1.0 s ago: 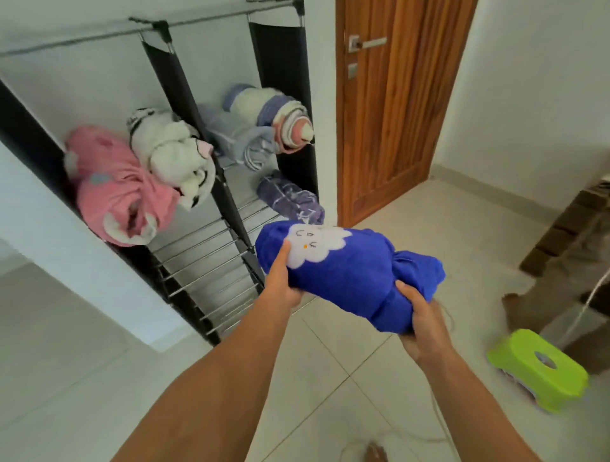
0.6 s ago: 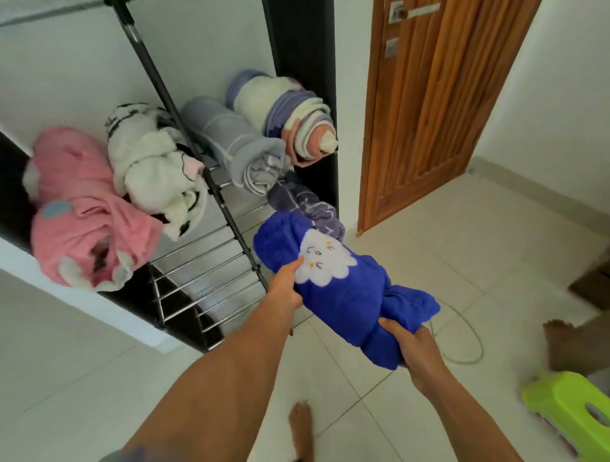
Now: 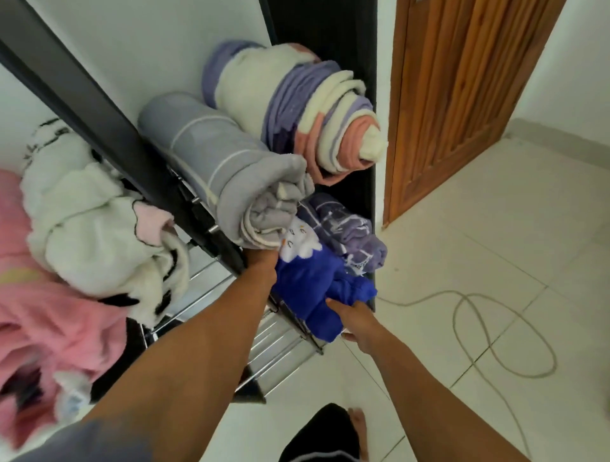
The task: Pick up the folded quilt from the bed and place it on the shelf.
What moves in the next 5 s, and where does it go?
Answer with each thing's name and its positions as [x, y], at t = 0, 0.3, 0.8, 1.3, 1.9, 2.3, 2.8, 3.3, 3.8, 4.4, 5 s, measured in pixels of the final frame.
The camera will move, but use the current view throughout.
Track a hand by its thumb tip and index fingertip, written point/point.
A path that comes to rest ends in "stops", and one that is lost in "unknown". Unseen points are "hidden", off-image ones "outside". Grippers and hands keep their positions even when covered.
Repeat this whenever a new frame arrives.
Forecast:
rolled blue quilt with cloud patch: [315, 278] [316, 276] [319, 279] [299, 279] stops
left hand: [282, 243]/[271, 246] [309, 276]/[292, 249] [313, 289]/[298, 256] outside/[575, 436] unknown
right hand: [326, 298]/[335, 299] [325, 297]/[328, 297] [347, 315]/[354, 318] outside unknown

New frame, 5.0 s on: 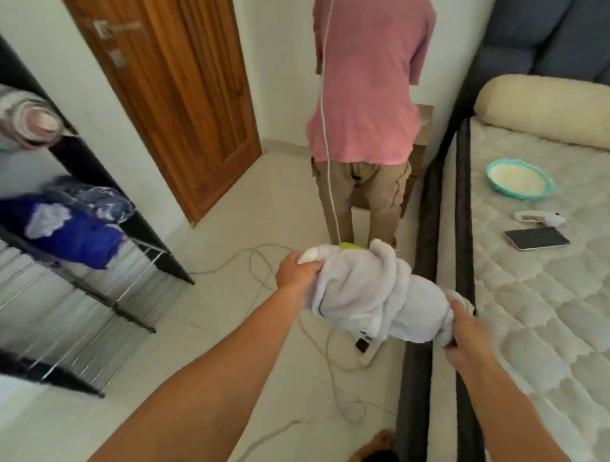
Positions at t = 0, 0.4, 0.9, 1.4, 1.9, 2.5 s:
rolled light grey quilt: [379, 295] [180, 258] [65, 275] [35, 277] [41, 274] [24, 264]
left hand: [327, 260]/[314, 257] [97, 245]/[126, 261] [7, 265]/[16, 280] outside [8, 271]/[4, 276] outside
right hand: [443, 296]/[435, 303] [240, 247]/[232, 252] [106, 255]/[107, 267] [61, 270]/[69, 281] [61, 282]/[68, 280] [27, 281]/[44, 275]

